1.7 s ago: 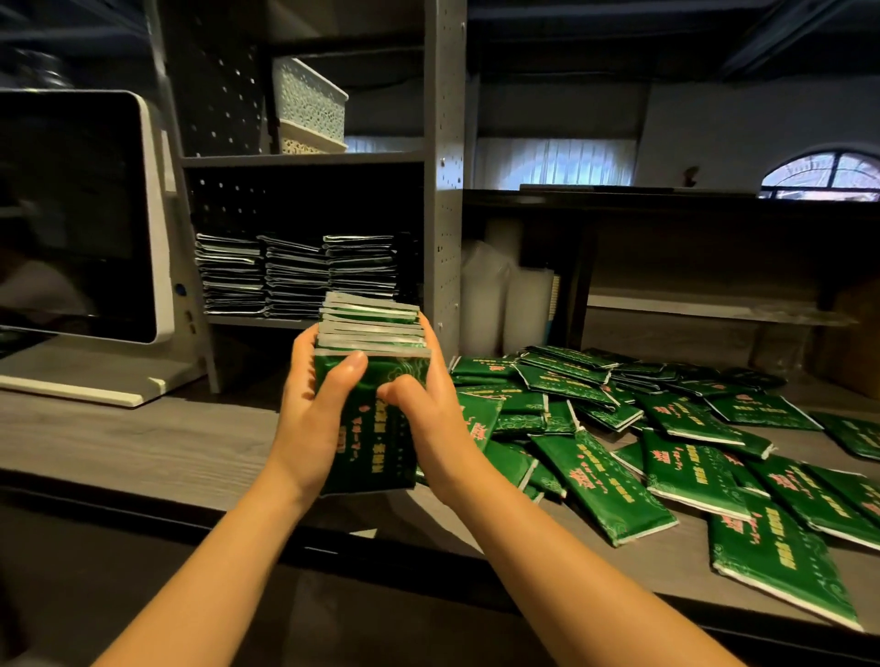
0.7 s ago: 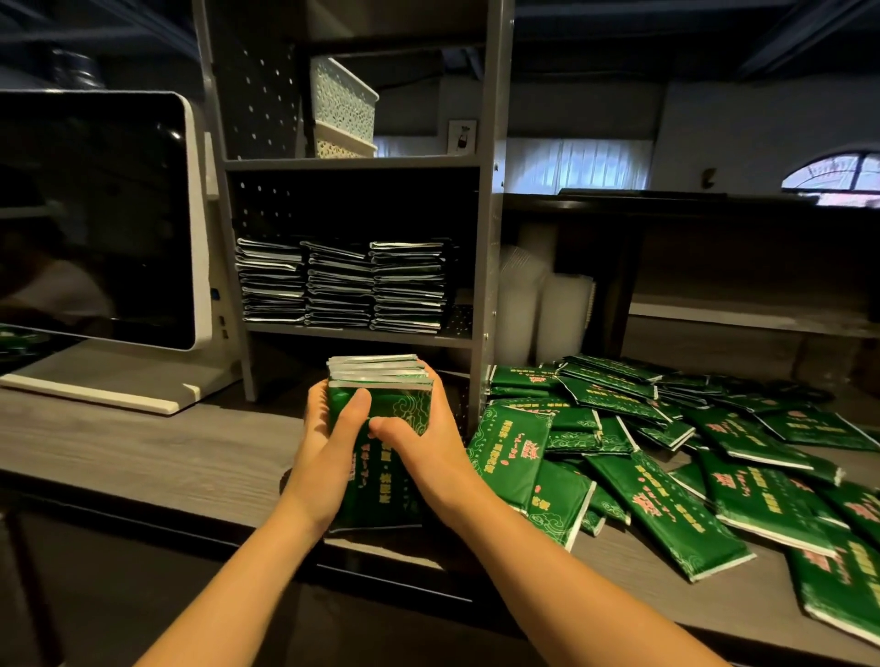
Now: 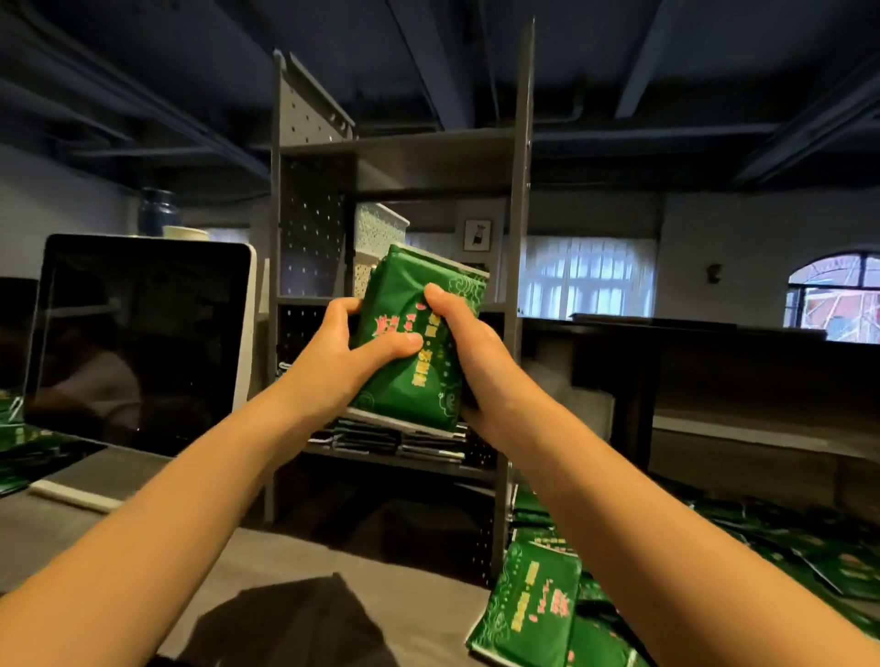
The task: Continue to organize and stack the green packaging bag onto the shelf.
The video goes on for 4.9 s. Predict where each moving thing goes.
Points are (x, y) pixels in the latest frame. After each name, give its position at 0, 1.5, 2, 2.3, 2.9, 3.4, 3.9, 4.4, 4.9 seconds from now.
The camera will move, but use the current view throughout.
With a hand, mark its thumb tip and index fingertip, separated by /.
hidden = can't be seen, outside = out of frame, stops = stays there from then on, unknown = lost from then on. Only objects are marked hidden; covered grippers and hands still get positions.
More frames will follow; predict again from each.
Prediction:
stack of green packets: (417, 340) (322, 252) (303, 251) (312, 253) (330, 259) (330, 259) hidden hidden hidden
green packet: (795, 588) (795, 588) (795, 588) (795, 588) (795, 588) (795, 588) (795, 588) (785, 581) (814, 514)
left hand: (430, 354)/(388, 302) (313, 269)/(299, 243) (332, 327)/(286, 273) (311, 312)/(284, 253) (482, 328)/(482, 307) (747, 513)/(735, 483) (792, 619)/(757, 554) (814, 623)/(771, 560) (787, 526)/(709, 462)
right hand: (420, 293)/(400, 308) (324, 294)/(336, 227) (307, 291)/(326, 212) (316, 282)/(339, 201) (528, 342)/(519, 331) (792, 540)/(748, 499) (792, 577)/(797, 569) (793, 581)/(782, 531) (826, 517)/(828, 460)

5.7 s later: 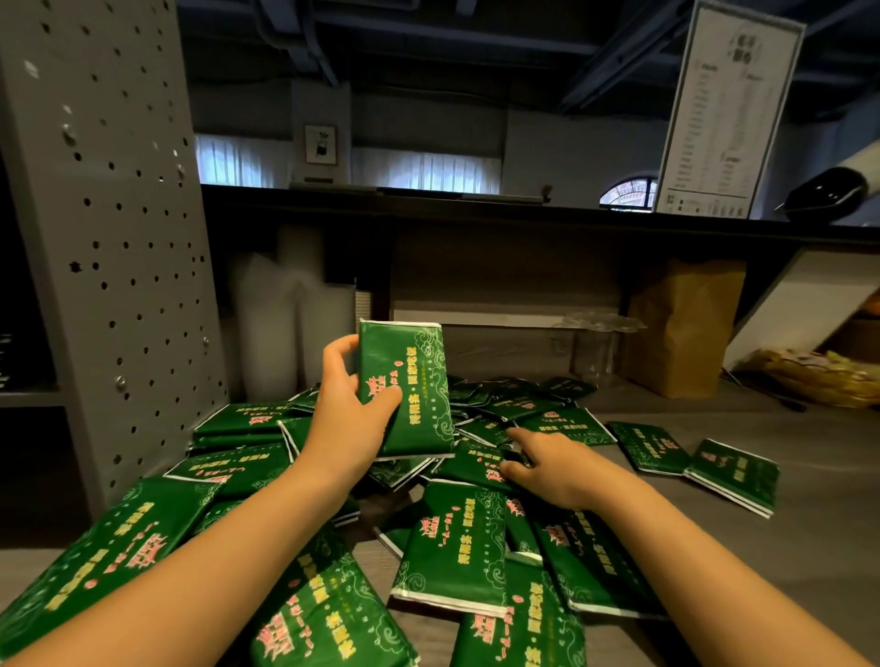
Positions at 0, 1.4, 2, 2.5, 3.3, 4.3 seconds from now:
green packet: (477, 465) (398, 402) (235, 343) (270, 363) (353, 390) hidden
green packet: hidden hidden hidden hidden (458, 431) (419, 418)
left hand: (396, 383)/(372, 339) (402, 407)/(381, 357) (250, 352)/(189, 293) (285, 367)/(235, 315) (355, 385)/(324, 332) (407, 393)/(395, 354)
right hand: (496, 465)/(506, 424) (419, 412)/(433, 355) (332, 364)/(340, 361) (366, 463)/(364, 431) (453, 415)/(478, 433) (442, 373)/(432, 344)

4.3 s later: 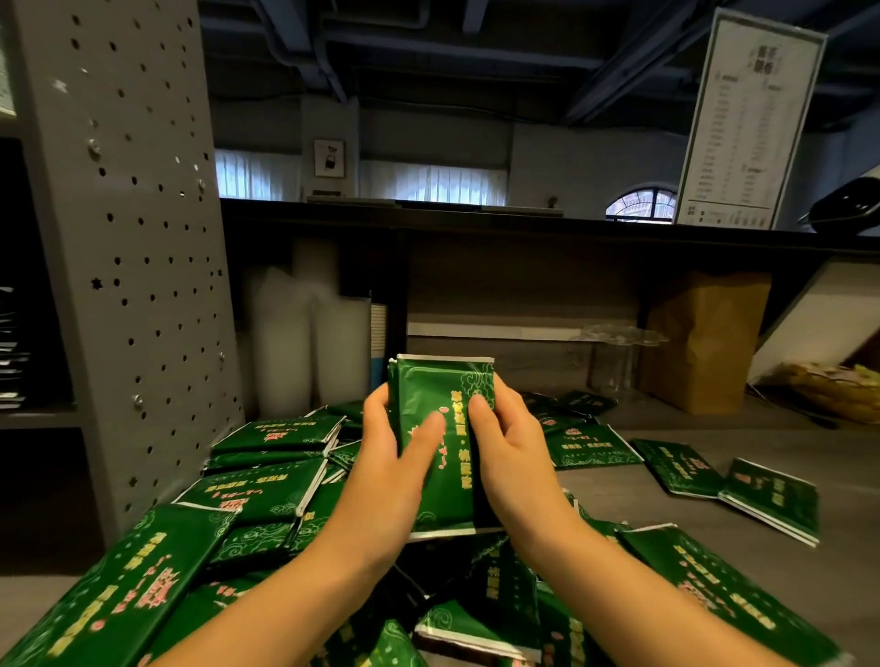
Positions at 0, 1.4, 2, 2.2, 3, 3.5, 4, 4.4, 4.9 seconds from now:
green packet: (445, 440) (380, 415) (379, 390) hidden hidden hidden hidden hidden hidden
green packet: hidden (496, 409) (440, 446) (433, 446) (389, 426) (397, 432) hidden hidden hidden
green packet: hidden hidden hidden hidden (471, 472) (501, 413) (434, 452) (414, 435) (389, 434)
green packet: hidden hidden hidden hidden hidden hidden hidden (508, 482) (478, 477)
left hand: (435, 414)/(421, 372) (380, 401)/(337, 354) (400, 403)/(420, 389) (430, 422)/(412, 372) (379, 407)/(341, 348) (392, 408)/(358, 347) (424, 415)/(397, 358) (402, 408)/(361, 336) (376, 409)/(338, 345)
right hand: (469, 392)/(457, 362) (500, 373)/(487, 377) (447, 408)/(431, 381) (445, 410)/(451, 367) (474, 502)/(469, 466) (495, 368)/(482, 361) (439, 406)/(452, 360) (497, 397)/(479, 386) (476, 469)/(488, 460)

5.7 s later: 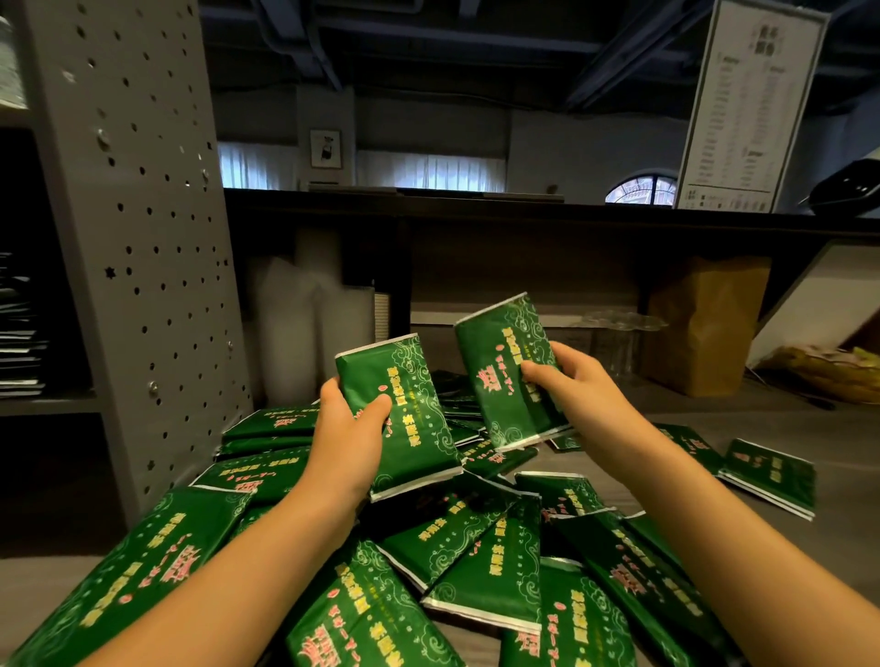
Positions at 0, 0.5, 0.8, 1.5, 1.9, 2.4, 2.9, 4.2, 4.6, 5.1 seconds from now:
green packet: (512, 371) (416, 425) (410, 428) (391, 400) (381, 398) (388, 409) hidden hidden hidden hidden
green packet: (443, 532) (443, 532) (443, 532) (443, 532) (440, 507) (502, 412) (447, 445) (396, 413) (408, 424) hidden
green packet: (492, 567) (492, 567) (492, 567) (492, 567) (492, 567) (492, 567) (492, 567) (487, 486) (509, 398) (443, 439)
left hand: (385, 392)/(377, 374) (384, 379)/(388, 368) (411, 405)/(378, 361) (384, 383)/(346, 339) (373, 382)/(331, 341) (386, 386)/(355, 349) (427, 388)/(415, 369) (387, 383)/(350, 342) (400, 390)/(376, 352) (431, 395)/(404, 369)
right hand: (519, 363)/(505, 356) (430, 425)/(428, 372) (421, 441)/(415, 382) (458, 449)/(481, 447) (459, 484)/(472, 450) (503, 363)/(488, 361) (462, 384)/(473, 338) (492, 453)/(486, 413) (514, 351)/(510, 326) (451, 390)/(467, 332)

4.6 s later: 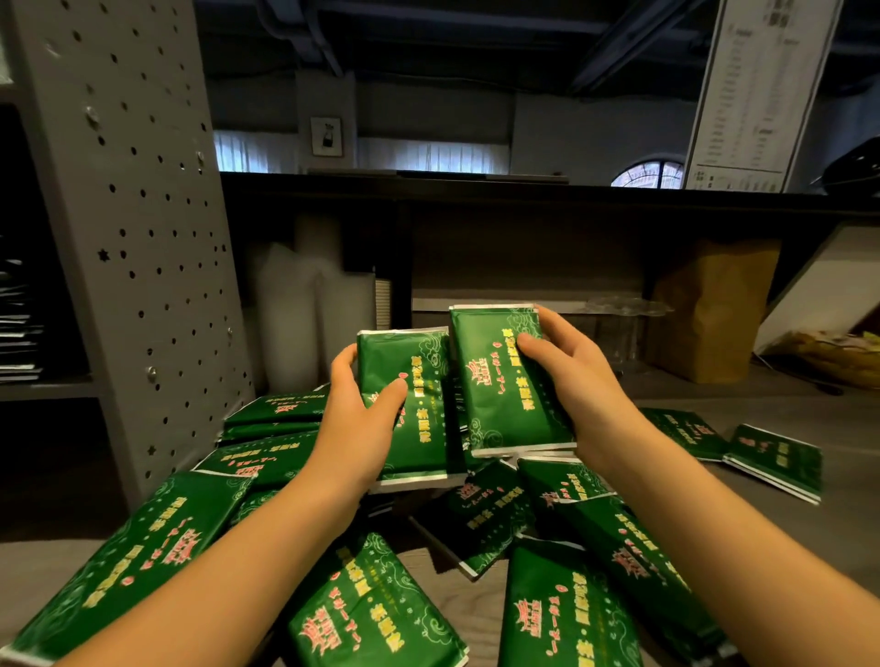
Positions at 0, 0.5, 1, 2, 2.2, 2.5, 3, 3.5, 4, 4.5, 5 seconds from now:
green packet: (510, 380) (443, 421) (478, 454) (461, 436) (436, 423) (436, 427) (438, 427) (398, 417) hidden hidden hidden
green packet: (774, 461) (774, 461) (774, 461) (634, 477) (604, 460) (593, 456) (574, 439) (476, 385) (431, 415) (425, 403) (421, 405)
green packet: (567, 484) (567, 484) (567, 484) (567, 484) (567, 484) (567, 484) (567, 484) (567, 484) (567, 484) (567, 484) (522, 488)
left hand: (401, 375)/(376, 337) (432, 379)/(405, 354) (479, 419)/(424, 359) (453, 404)/(405, 355) (430, 391)/(383, 349) (430, 395)/(383, 353) (435, 397)/(395, 352) (411, 384)/(404, 351) (431, 382)/(393, 332) (412, 371)/(375, 329) (410, 371)/(370, 329)
right hand: (517, 335)/(512, 309) (452, 374)/(468, 316) (549, 385)/(553, 380) (567, 463)/(544, 448) (564, 417)/(546, 404) (561, 433)/(586, 398) (550, 431)/(571, 369) (472, 366)/(488, 308) (437, 394)/(463, 325) (522, 412)/(522, 397) (524, 490)/(503, 399)

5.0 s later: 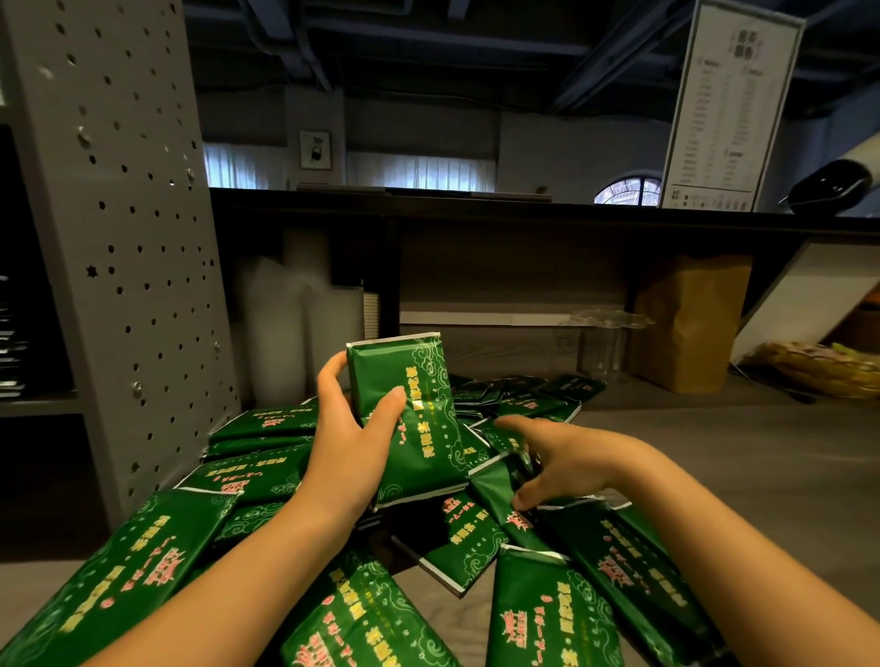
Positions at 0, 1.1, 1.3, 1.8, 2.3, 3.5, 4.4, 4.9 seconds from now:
green packet: (408, 418) (392, 412) (390, 411) (387, 410) hidden hidden hidden hidden
green packet: (506, 498) (481, 471) (476, 476) (478, 357) (380, 428) (411, 423) (403, 414) (366, 408)
green packet: hidden hidden hidden (538, 463) (538, 463) (519, 456) (486, 392) (437, 414)
left hand: (398, 385)/(357, 343) (376, 380)/(340, 348) (376, 378)/(336, 346) (374, 378)/(350, 354) (372, 356)/(356, 352) (415, 386)/(376, 357) (404, 374)/(365, 357) (375, 368)/(365, 366)
right hand: (511, 501)/(489, 411) (465, 487)/(477, 404) (467, 481)/(474, 389) (501, 361)/(497, 311) (415, 422)/(427, 342) (520, 473)/(527, 408) (480, 388)/(468, 364) (427, 401)/(451, 326)

